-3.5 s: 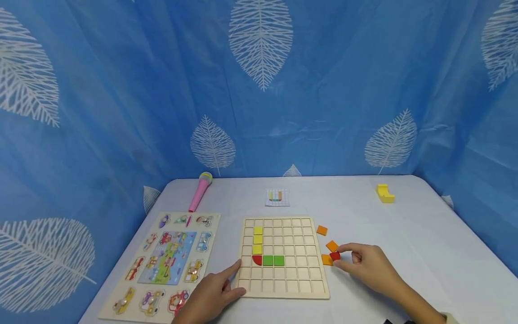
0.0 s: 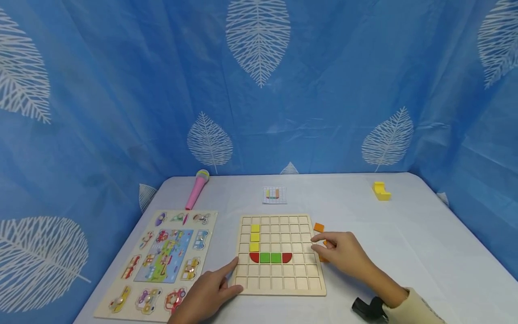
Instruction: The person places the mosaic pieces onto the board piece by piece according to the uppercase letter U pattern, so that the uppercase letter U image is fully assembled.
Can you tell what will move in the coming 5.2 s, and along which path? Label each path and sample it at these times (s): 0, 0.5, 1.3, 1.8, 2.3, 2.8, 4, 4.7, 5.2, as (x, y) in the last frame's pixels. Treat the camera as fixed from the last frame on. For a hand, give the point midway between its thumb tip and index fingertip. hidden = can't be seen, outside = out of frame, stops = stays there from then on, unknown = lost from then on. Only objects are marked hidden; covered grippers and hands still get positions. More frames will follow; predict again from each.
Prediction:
orange square mosaic piece: (323, 258) (323, 258) (324, 256) (324, 257) (324, 257) (324, 256) (321, 246) (311, 244) (299, 252)
right hand: (313, 247) (328, 256) (331, 259) (330, 260) (329, 260) (330, 259) (328, 250) (316, 248) (303, 255)

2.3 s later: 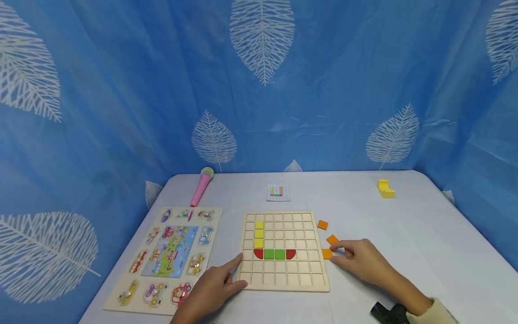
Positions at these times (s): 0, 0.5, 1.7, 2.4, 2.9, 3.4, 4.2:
orange square mosaic piece: (327, 254) (327, 253) (324, 243) (315, 241) (303, 248) (295, 248) (290, 242)
right hand: (332, 257) (333, 256) (331, 247) (319, 245) (307, 251) (299, 252) (294, 246)

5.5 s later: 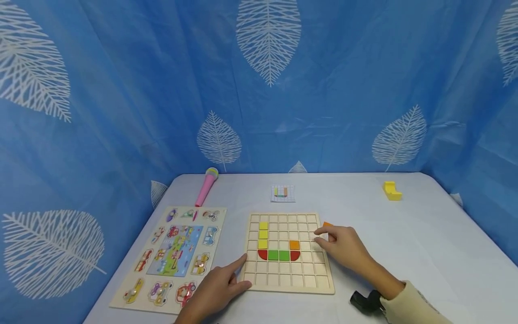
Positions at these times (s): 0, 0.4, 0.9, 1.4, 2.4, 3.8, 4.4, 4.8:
orange square mosaic piece: (339, 242) (339, 242) (337, 243) (338, 242) (337, 241) (332, 242) (320, 237) (309, 236)
right hand: (317, 239) (331, 244) (338, 244) (339, 243) (339, 244) (334, 244) (323, 241) (312, 239)

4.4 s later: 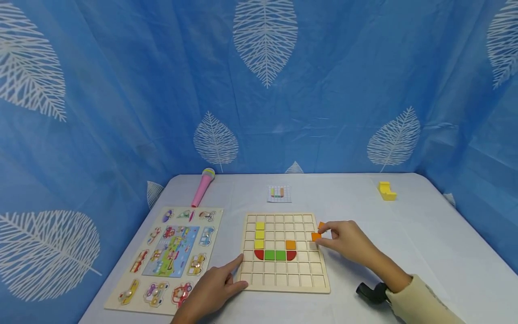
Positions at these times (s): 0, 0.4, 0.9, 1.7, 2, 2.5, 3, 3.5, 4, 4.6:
orange square mosaic piece: (316, 237) (305, 236) (291, 235) stops
right hand: (319, 240) (308, 239) (293, 238) (291, 238) (291, 237) (291, 237) (292, 236) (292, 237) (306, 229) (324, 226)

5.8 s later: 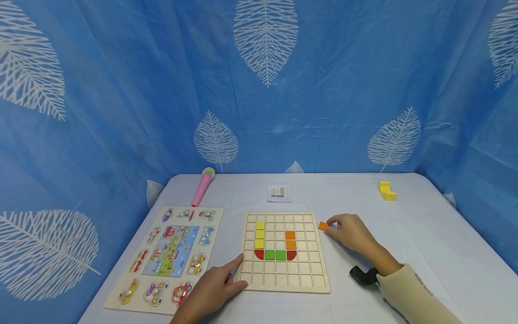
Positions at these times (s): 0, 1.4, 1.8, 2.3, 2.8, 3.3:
orange square mosaic piece: (323, 226) (315, 222) (307, 220) (299, 219) (291, 222) hidden
right hand: (329, 228) (319, 224) (311, 222) (302, 221) (294, 224) unknown

